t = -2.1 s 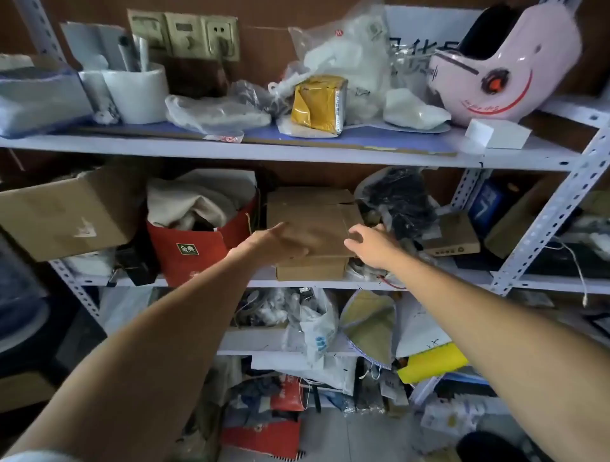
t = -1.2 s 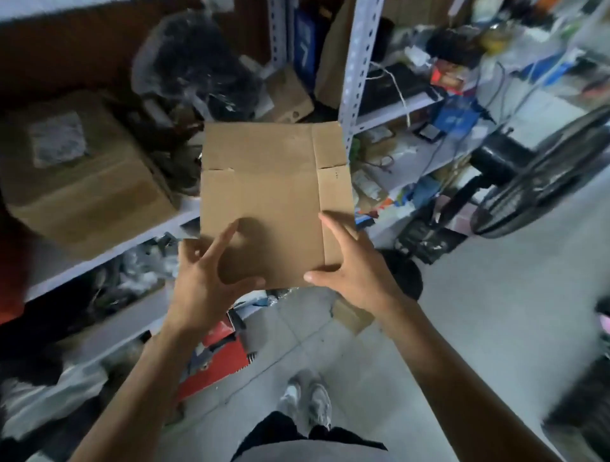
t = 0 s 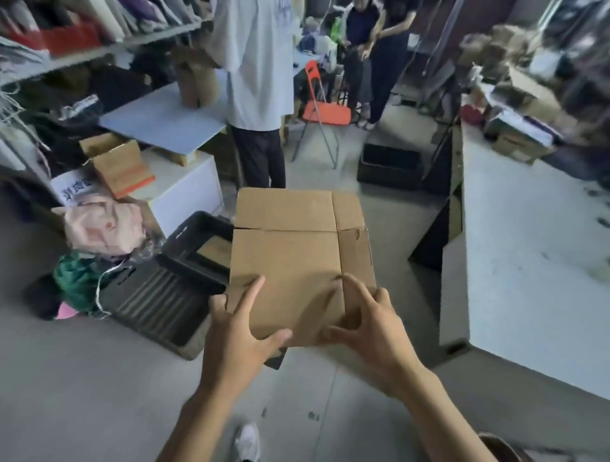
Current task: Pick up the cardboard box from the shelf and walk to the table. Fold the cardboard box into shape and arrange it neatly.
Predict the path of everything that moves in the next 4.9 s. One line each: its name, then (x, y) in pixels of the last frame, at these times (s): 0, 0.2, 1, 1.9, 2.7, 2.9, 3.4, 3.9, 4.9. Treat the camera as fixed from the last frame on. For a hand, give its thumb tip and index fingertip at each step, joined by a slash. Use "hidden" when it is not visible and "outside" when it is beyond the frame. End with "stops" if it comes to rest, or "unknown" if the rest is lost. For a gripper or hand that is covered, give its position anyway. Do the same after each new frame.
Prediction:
brown cardboard box: (300, 267) (324, 218) (465, 160) (516, 141) (567, 161) (565, 161) (558, 174) (567, 173) (576, 169)
left hand: (289, 333)/(262, 274) (309, 268)/(290, 218) (437, 181)/(438, 151) (485, 147)/(500, 133) (527, 164)/(561, 155) (561, 161)/(609, 145) (560, 172)/(596, 162) (578, 164)/(582, 159) (562, 168)/(593, 164)
right hand: (322, 331)/(338, 275) (331, 273)/(354, 232) (457, 190)/(488, 175) (493, 156)/(528, 156) (556, 168)/(596, 166) (559, 173)/(590, 161) (563, 186)/(588, 172) (587, 183)/(593, 179) (581, 174)/(581, 171)

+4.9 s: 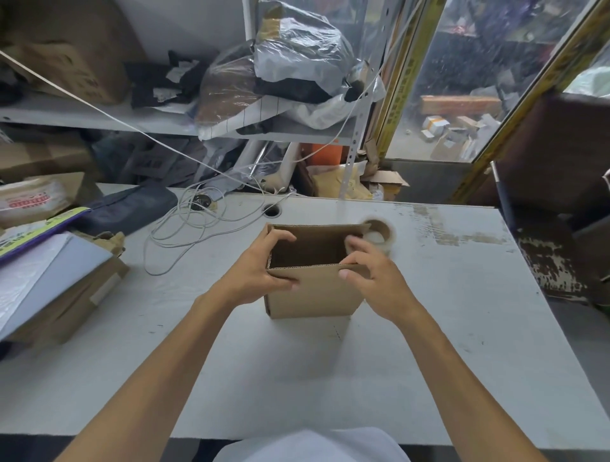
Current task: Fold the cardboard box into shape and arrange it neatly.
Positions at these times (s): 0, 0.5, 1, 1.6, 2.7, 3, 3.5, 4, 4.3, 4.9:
brown cardboard box: (315, 271) (317, 272) (319, 271) (315, 273) (317, 276) (315, 275) (317, 275) (316, 272) (316, 275) (303, 290)
left hand: (297, 286)/(296, 241) (294, 287)/(274, 248) (301, 279)/(297, 225) (301, 291)/(303, 228) (296, 271)/(288, 239) (294, 269)/(266, 219) (301, 275)/(295, 251) (296, 267)/(284, 256) (302, 276)/(285, 262) (308, 301)/(304, 255)
right hand: (339, 272)/(336, 271) (347, 274)/(347, 263) (348, 273)/(353, 268) (347, 289)/(357, 289) (349, 276)/(360, 272) (345, 273)/(367, 228) (341, 272)/(346, 249) (347, 265)/(341, 247) (349, 257)/(348, 243) (310, 270)/(321, 250)

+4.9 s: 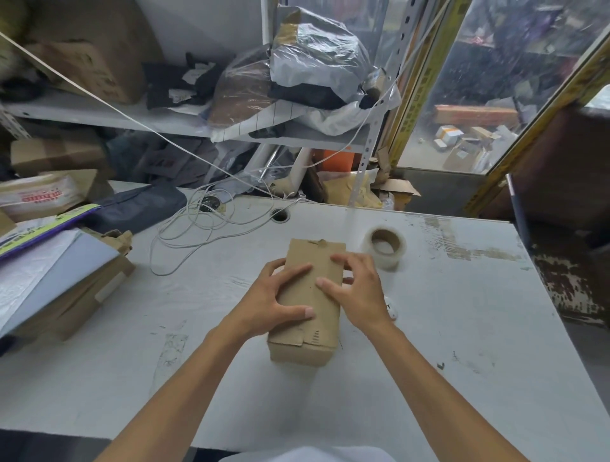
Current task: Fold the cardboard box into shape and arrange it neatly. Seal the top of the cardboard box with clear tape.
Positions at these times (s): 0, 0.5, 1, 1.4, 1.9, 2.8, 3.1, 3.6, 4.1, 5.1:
brown cardboard box: (309, 300) (318, 291) (341, 253) (340, 239) (361, 232) (333, 245) (321, 251) (317, 254) (328, 239) (328, 239)
roll of clear tape: (384, 248) (384, 248) (384, 248) (384, 248) (385, 246) (353, 232) (356, 242) (333, 233) (334, 234) (329, 234)
left hand: (314, 311)/(311, 263) (319, 286)/(318, 244) (322, 271)/(321, 235) (320, 266)/(322, 238) (320, 265)/(323, 238) (320, 270)/(317, 242) (321, 271)/(317, 242) (320, 272)/(316, 242) (306, 232)/(302, 227) (290, 214)/(291, 220)
right hand: (317, 280)/(329, 259) (317, 337)/(315, 267) (347, 272)/(356, 232) (344, 249)/(350, 220) (397, 238)/(406, 236) (374, 212)/(361, 212) (345, 275)/(364, 236) (342, 254)/(346, 228) (338, 255)/(342, 224) (337, 257)/(345, 226)

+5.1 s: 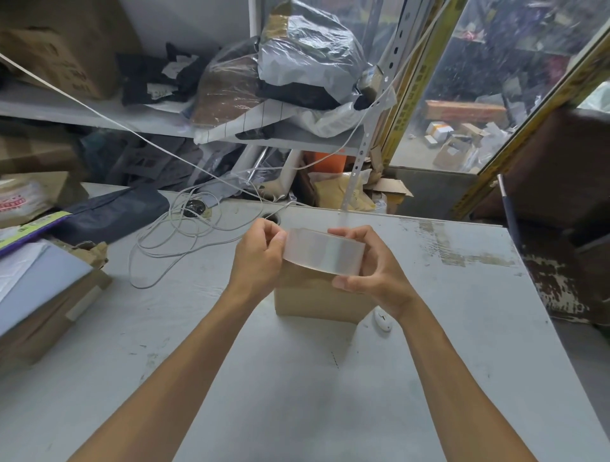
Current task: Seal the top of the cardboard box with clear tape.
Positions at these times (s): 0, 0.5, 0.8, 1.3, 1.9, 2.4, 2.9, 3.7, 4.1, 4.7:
brown cardboard box: (322, 284) (322, 284) (322, 284) (322, 284) (322, 284) (324, 272) (325, 275) (330, 274) (333, 274) (340, 275)
roll of clear tape: (323, 251) (351, 242) (369, 230) (359, 236) (367, 231) (375, 226) (345, 233) (382, 226) (377, 228) (372, 229)
left hand: (280, 229)/(282, 236) (266, 229)/(268, 229) (249, 214)/(251, 216) (247, 218)/(248, 219) (214, 218)/(216, 220) (216, 227)/(215, 229) (204, 250)/(202, 251) (256, 258)/(252, 258) (258, 260)/(253, 260) (249, 249)/(240, 254)
right hand: (333, 281)/(341, 244) (356, 261)/(357, 226) (362, 245)/(364, 210) (355, 253)/(355, 209) (363, 244)/(378, 205) (375, 235)/(389, 219) (353, 233)/(351, 233) (383, 228)/(385, 215) (377, 229)/(380, 226) (372, 246)/(376, 212)

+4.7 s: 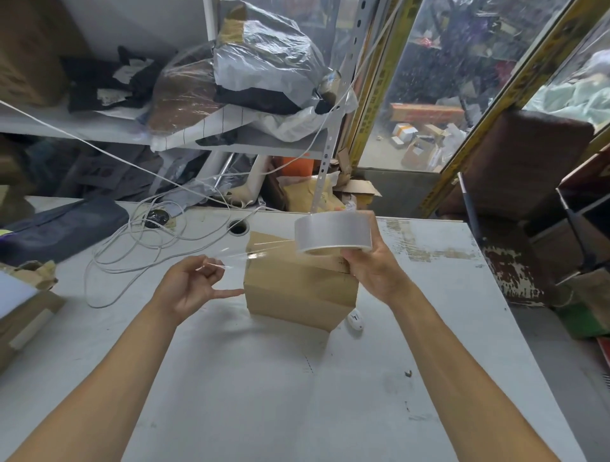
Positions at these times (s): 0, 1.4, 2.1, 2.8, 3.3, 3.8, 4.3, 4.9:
brown cardboard box: (300, 282) (280, 265) (280, 265) (286, 276) (286, 280) (292, 281) stops
roll of clear tape: (333, 233) (341, 234) (323, 208) (309, 230) (335, 236) (343, 232) stops
left hand: (213, 260)/(202, 266) (217, 224)/(207, 226) (206, 224)/(195, 226) (188, 246)/(180, 247) (223, 276)/(213, 280) (224, 278)/(211, 280) (229, 267)/(220, 275) (246, 272)/(237, 282)
right hand: (332, 250)/(337, 216) (339, 271)/(340, 223) (326, 226)/(333, 238) (317, 244)/(320, 253) (335, 263)/(336, 252) (340, 255)/(345, 251) (353, 247)/(351, 253) (345, 253)/(349, 254)

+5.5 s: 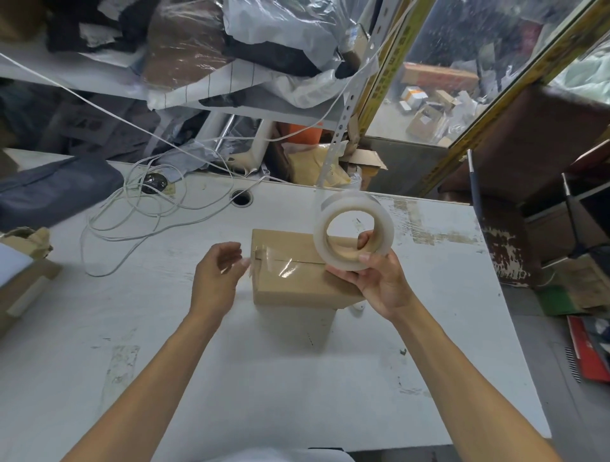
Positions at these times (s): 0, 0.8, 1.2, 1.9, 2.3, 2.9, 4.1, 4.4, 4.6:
brown cardboard box: (305, 270) (307, 257) (302, 261) (292, 271) (291, 272) (288, 270) (229, 271) (228, 279) (234, 281)
roll of clear tape: (354, 231) (358, 230) (362, 221) (336, 246) (341, 257) (365, 269) (305, 281) (302, 292) (300, 298)
left hand: (247, 257)/(240, 244) (279, 279)/(285, 196) (268, 281)/(288, 204) (289, 302)/(298, 233) (292, 301)/(306, 227) (288, 300)/(308, 230) (209, 303)/(220, 234) (221, 310)/(241, 245) (223, 314)/(241, 250)
right hand: (355, 257)/(357, 246) (361, 256)/(362, 245) (364, 250)/(370, 237) (343, 275)/(345, 247) (345, 284)/(351, 250) (372, 302)/(376, 267) (316, 305)/(318, 281) (321, 316)/(318, 272) (355, 301)/(355, 271)

